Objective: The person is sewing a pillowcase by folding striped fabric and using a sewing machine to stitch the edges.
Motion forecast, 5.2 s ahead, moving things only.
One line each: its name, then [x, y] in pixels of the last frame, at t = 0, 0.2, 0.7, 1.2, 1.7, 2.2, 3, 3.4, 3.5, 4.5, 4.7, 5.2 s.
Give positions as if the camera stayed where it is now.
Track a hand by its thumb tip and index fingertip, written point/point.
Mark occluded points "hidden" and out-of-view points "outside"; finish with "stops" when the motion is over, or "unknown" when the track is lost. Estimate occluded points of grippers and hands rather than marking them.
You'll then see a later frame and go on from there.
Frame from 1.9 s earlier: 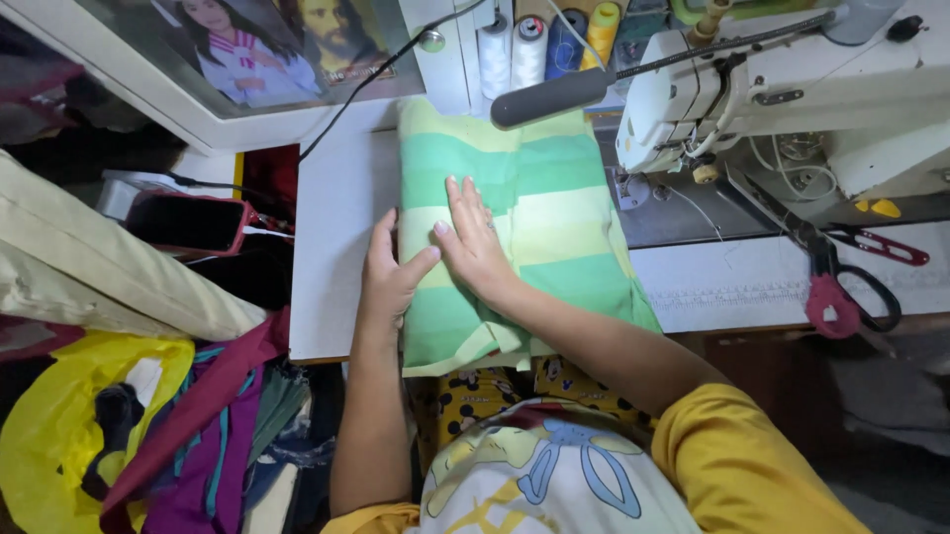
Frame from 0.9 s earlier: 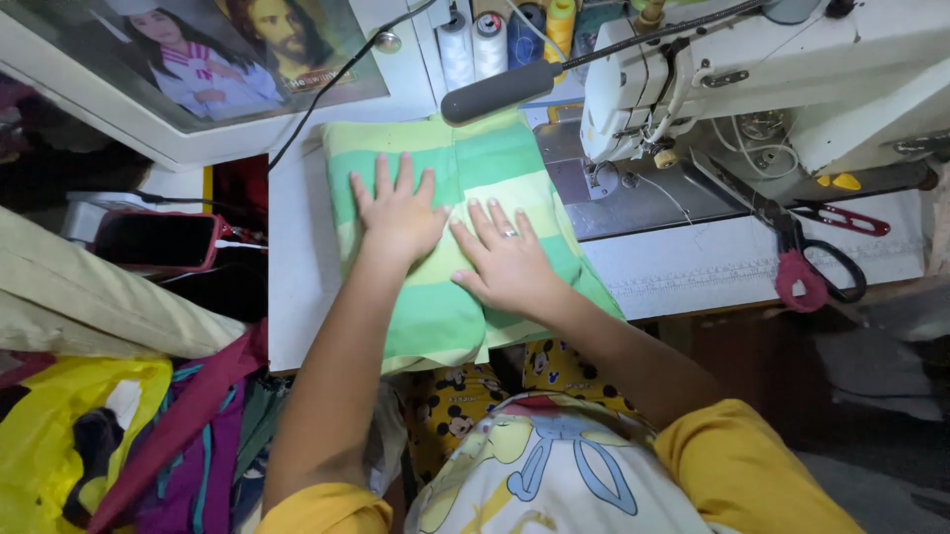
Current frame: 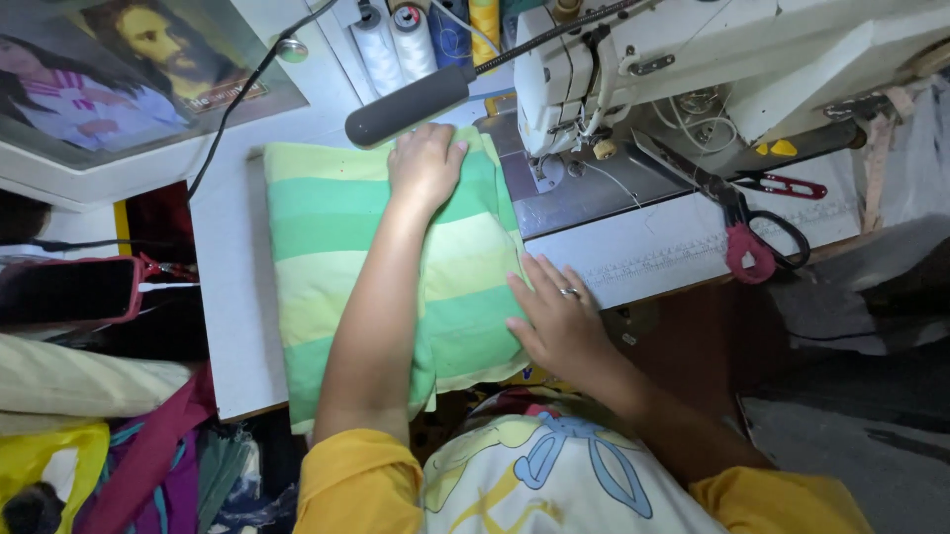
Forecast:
green and yellow striped fabric: [398, 274] [398, 276] [389, 257] [392, 257] [397, 253] [394, 257] [392, 261] [399, 254] stops
left hand: [462, 148]/[453, 134] [461, 150]/[452, 131] [447, 126]/[441, 112] [458, 115]/[436, 92] [459, 102]/[445, 80] [444, 119]/[438, 105] [466, 160]/[453, 143] [472, 162]/[459, 137] [473, 162]/[459, 137] [443, 147]/[441, 142] [441, 143]/[441, 138] [459, 171]/[470, 167]
right hand: [505, 320]/[505, 279] [513, 314]/[517, 275] [550, 314]/[551, 296] [530, 332]/[530, 331] [543, 332]/[549, 332] [569, 339]/[544, 340] [541, 306]/[525, 300] [511, 213]/[499, 197] [511, 213]/[503, 198] [475, 166]/[463, 142] [463, 168]/[452, 145] [480, 160]/[470, 140]

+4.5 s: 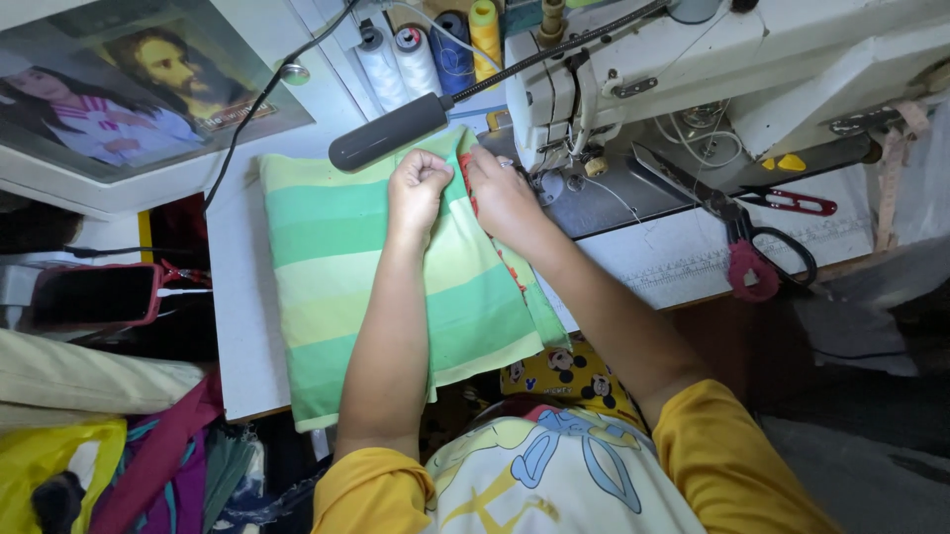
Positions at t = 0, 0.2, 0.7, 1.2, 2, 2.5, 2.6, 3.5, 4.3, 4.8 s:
green and yellow striped fabric: [404, 274] [404, 274] [400, 272] [402, 273] [394, 271] [386, 275] stops
left hand: [445, 168]/[443, 164] [443, 165]/[443, 160] [461, 190]/[472, 187] [466, 199]/[473, 176] [476, 195]/[468, 158] [470, 194]/[463, 156] [464, 196]/[463, 157] [479, 199]/[462, 195] [462, 193]/[460, 203] [464, 198]/[473, 201]
right hand: [476, 187]/[465, 163] [464, 189]/[454, 166] [481, 182]/[472, 162] [483, 172]/[482, 164] [526, 293]/[519, 272] [527, 345]/[522, 344] [528, 344]/[525, 345] [517, 348]/[510, 347] [526, 208]/[512, 178] [521, 200]/[506, 184]

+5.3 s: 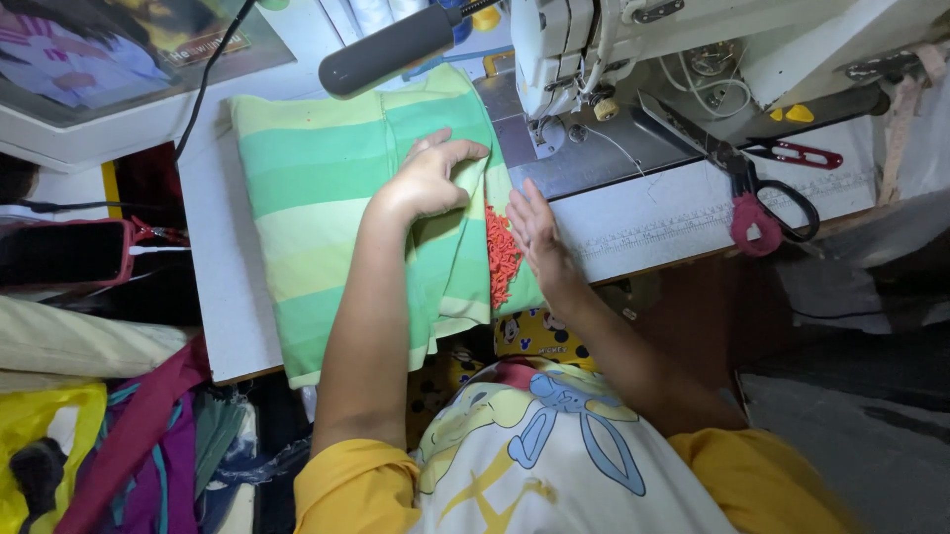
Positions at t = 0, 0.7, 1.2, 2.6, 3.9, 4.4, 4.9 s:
left hand: [460, 200]/[485, 153] [485, 204]/[485, 159] [493, 208]/[481, 161] [517, 261]/[511, 259] [473, 129]/[462, 97] [485, 170]/[475, 135] [497, 181]/[485, 177]
right hand: [554, 215]/[531, 179] [526, 245]/[508, 223] [532, 247]/[519, 224] [537, 247]/[524, 229] [526, 276]/[507, 266] [514, 234]/[509, 210] [523, 192]/[530, 190]

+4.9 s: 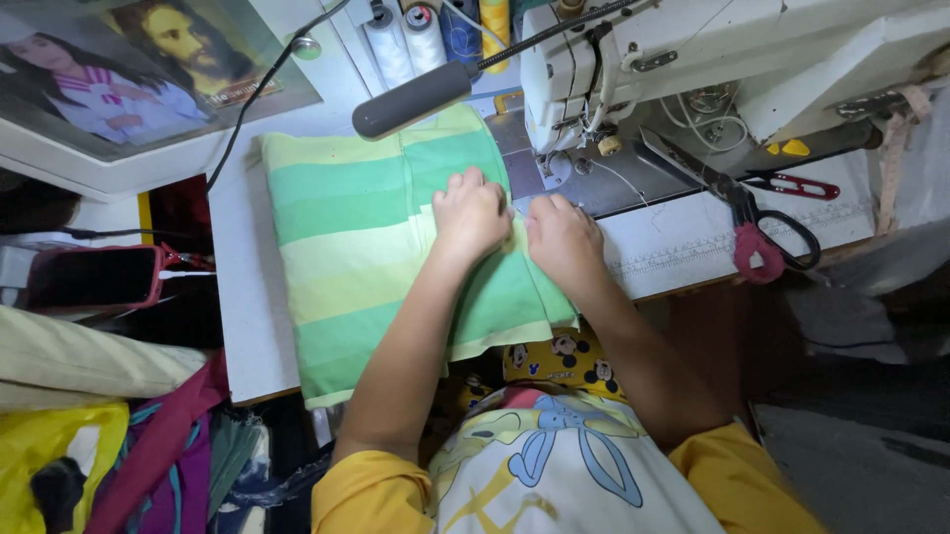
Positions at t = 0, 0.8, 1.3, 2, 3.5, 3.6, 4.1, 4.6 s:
left hand: [507, 214]/[496, 210] [480, 200]/[485, 201] [500, 225]/[493, 186] [496, 197]/[482, 154] [493, 183]/[478, 142] [493, 181]/[479, 141] [491, 182]/[477, 139] [488, 190]/[476, 142]
right hand: [532, 224]/[538, 222] [519, 240]/[509, 213] [518, 297]/[537, 296] [501, 228]/[496, 205] outside outside outside outside

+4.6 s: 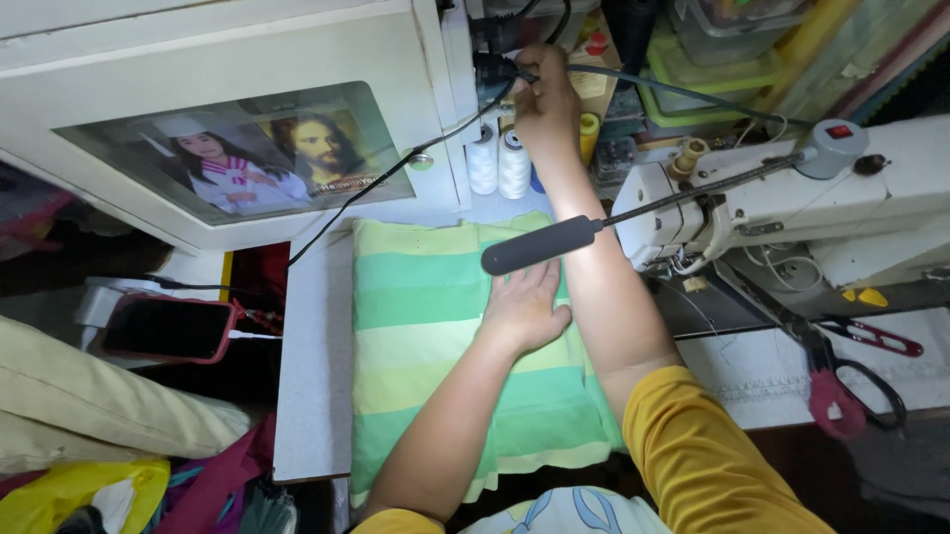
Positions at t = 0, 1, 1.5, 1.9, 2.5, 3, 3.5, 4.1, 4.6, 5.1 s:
green and yellow striped fabric: [475, 350] [466, 357] [471, 369] [472, 363] [485, 363] [492, 377] [492, 374] [488, 374] [484, 368] [478, 360]
left hand: [565, 304]/[555, 254] [572, 314]/[564, 266] [571, 305]/[564, 263] [575, 294]/[561, 253] [599, 434]/[592, 413] [577, 486]/[580, 482] [548, 480]/[560, 481] [547, 466]/[525, 462] [542, 470]/[532, 467] [579, 445]/[578, 444]
right hand: [525, 85]/[523, 56] [606, 466]/[600, 434] [619, 467]/[605, 457] [616, 459]/[597, 453] [621, 435]/[610, 441] [616, 427]/[611, 430] [623, 422]/[619, 431] [633, 445]/[632, 457] [635, 447]/[634, 458] [625, 453]/[631, 467]

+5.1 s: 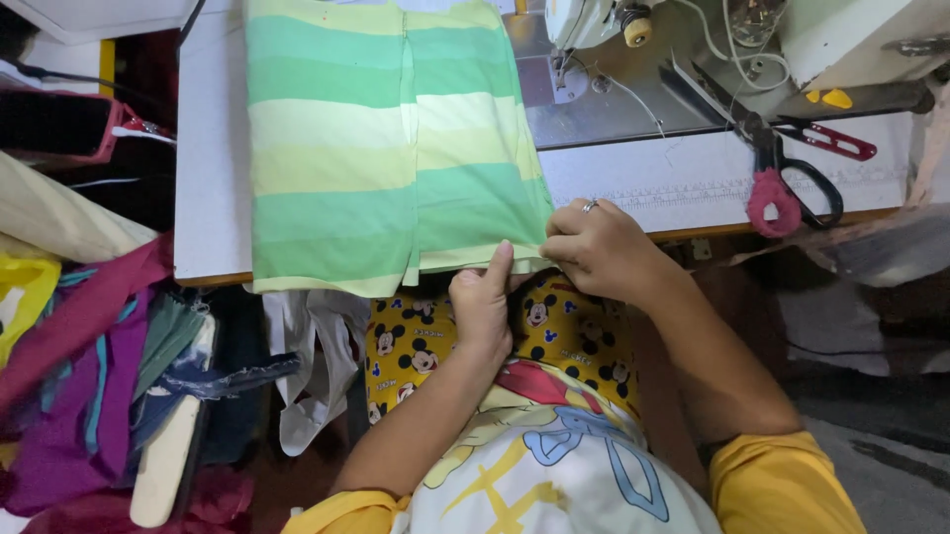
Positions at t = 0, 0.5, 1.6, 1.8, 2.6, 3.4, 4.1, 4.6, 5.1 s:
green and yellow striped fabric: [396, 148] [397, 147] [396, 160] [399, 160] [406, 188] [409, 186] [414, 175] [437, 174] [446, 186]
left hand: [508, 249]/[509, 254] [502, 267]/[503, 271] [507, 292]/[508, 293] [499, 288]/[499, 291] [475, 328]/[433, 351] [486, 326]/[435, 345] [482, 330]/[453, 343] [535, 300]/[537, 317] [555, 311]/[553, 320]
right hand: [550, 247]/[555, 260] [523, 164]/[519, 156] [430, 112]/[450, 65] [434, 114]/[461, 63] [517, 130]/[544, 95] [555, 114]/[554, 88] [566, 101]/[559, 81] [563, 73]/[559, 66] [566, 80]/[568, 52]

